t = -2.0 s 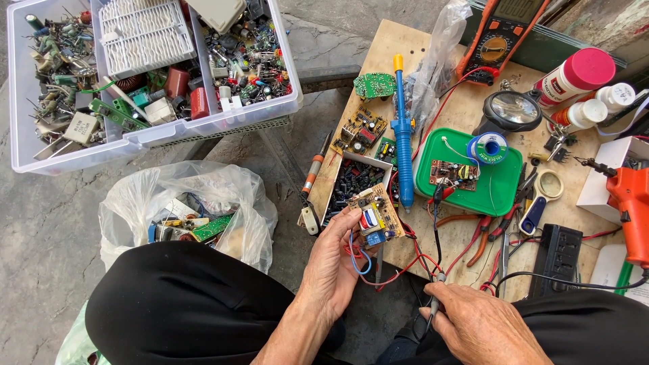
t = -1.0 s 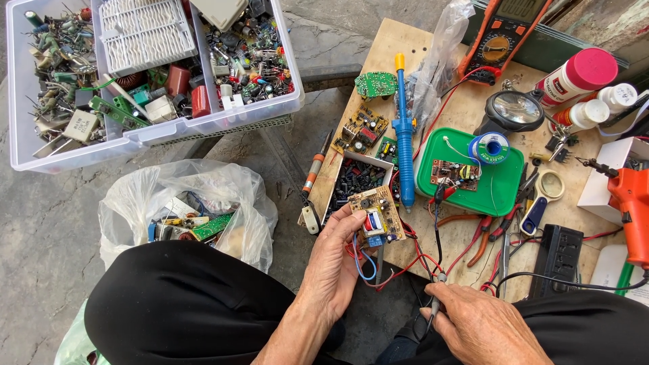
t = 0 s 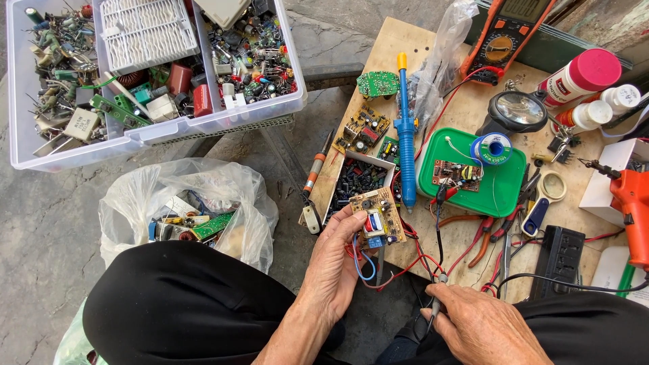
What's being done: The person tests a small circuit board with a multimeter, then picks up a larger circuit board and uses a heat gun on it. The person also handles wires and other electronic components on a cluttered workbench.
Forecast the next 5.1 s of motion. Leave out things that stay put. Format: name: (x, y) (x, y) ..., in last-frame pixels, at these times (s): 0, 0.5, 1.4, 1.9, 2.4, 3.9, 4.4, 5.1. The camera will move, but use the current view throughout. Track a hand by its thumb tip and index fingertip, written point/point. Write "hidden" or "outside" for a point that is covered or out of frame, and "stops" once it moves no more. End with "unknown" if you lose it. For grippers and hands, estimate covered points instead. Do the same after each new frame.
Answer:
left hand: (361, 214)/(357, 207) (362, 216)/(355, 207) (364, 213)/(356, 198) (363, 212)/(355, 201) (358, 209)/(360, 201) (350, 219)/(387, 221) stops

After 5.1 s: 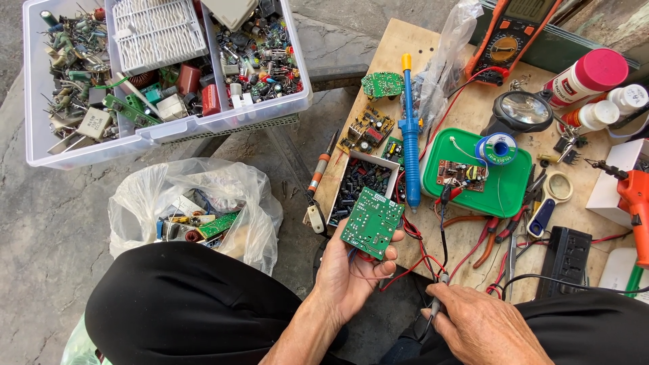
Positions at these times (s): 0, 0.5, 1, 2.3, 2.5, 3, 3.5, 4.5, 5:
left hand: (357, 217)/(393, 221) (366, 216)/(372, 211) (368, 217)/(373, 213) (372, 217)/(367, 213) (372, 217)/(364, 212) (373, 219)/(362, 213) stops

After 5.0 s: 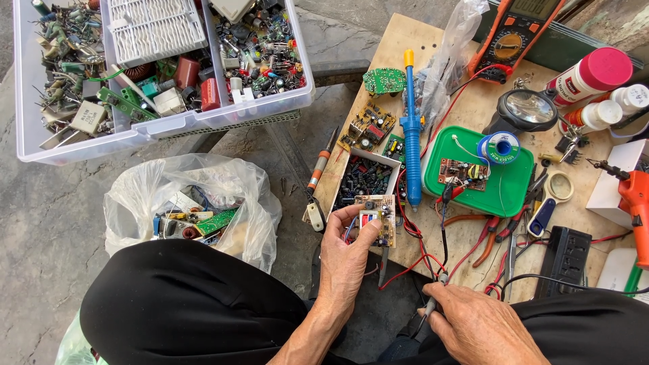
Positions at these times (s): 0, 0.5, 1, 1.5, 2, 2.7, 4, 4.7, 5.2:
green and tan circuit board with wires: (375, 220) (374, 220) (376, 219) (372, 215) (366, 205) (333, 199) (333, 200) (353, 204) (372, 208)
grey connector with cable: (432, 300) (432, 300) (432, 300) (418, 303) (387, 319) (387, 318) (588, 364) hidden hidden
left hand: (375, 221)/(364, 209) (374, 219)/(363, 209) (371, 218)/(363, 210) (358, 214)/(360, 207) (354, 209)/(349, 204) (320, 203)/(321, 198) (326, 196)/(330, 197) (339, 205)/(340, 202) (359, 212)/(358, 207)
right hand: (433, 314)/(427, 289) (432, 316)/(426, 288) (432, 314)/(426, 288) (404, 341)/(407, 319) (363, 347)/(382, 351) (380, 350)/(383, 344) outside/(586, 352) (599, 302)/(601, 295) unknown

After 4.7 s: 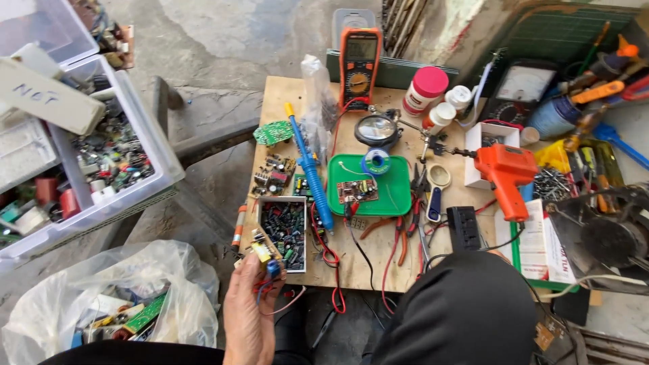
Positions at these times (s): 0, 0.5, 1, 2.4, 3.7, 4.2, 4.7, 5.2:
green and tan circuit board with wires: (266, 251) (279, 250) (287, 256) (330, 261) (323, 271) (334, 263) (336, 243) (335, 243)
left hand: (251, 257)/(254, 253) (265, 258)/(269, 252) (276, 263)/(277, 250) (306, 280)/(313, 269) (313, 290)/(315, 279) (317, 285)/(320, 274) (320, 263)/(322, 261) (316, 263)/(318, 256)

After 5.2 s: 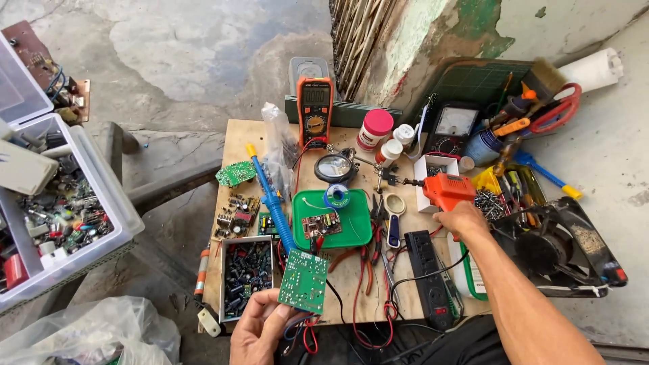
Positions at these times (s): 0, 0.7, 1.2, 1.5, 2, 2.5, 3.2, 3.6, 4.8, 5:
green and tan circuit board with wires: (303, 281) (297, 281) (294, 278) (299, 278) (299, 277) (297, 279) (254, 282) (252, 279) stops
orange soldering gun: (449, 194) (500, 161) (478, 188) (471, 195) (474, 198) (474, 230) (334, 316) (331, 308) (317, 302) (317, 302)
left hand: (285, 304)/(287, 296) (279, 304)/(279, 293) (278, 302)/(277, 293) (284, 304)/(281, 293) (283, 302)/(281, 291) (283, 298)/(288, 294) (248, 301)/(250, 295) (245, 301)/(246, 298) stops
right hand: (436, 216)/(451, 221) (463, 176)/(474, 185) (449, 203)/(454, 218) (446, 210)/(446, 226) (446, 211)/(447, 228) (442, 236)/(440, 246) (306, 343)/(307, 351) (303, 335)/(304, 316) (291, 332)/(288, 327) (292, 333)/(292, 324)

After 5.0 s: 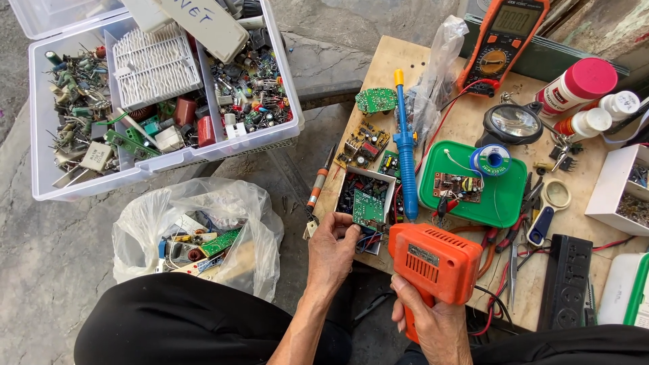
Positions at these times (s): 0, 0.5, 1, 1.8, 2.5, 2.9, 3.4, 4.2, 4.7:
right hand: (397, 280)/(397, 271) (398, 278)/(393, 280) (396, 276)/(393, 283) (397, 276)/(393, 280) (397, 275)/(393, 286) stops

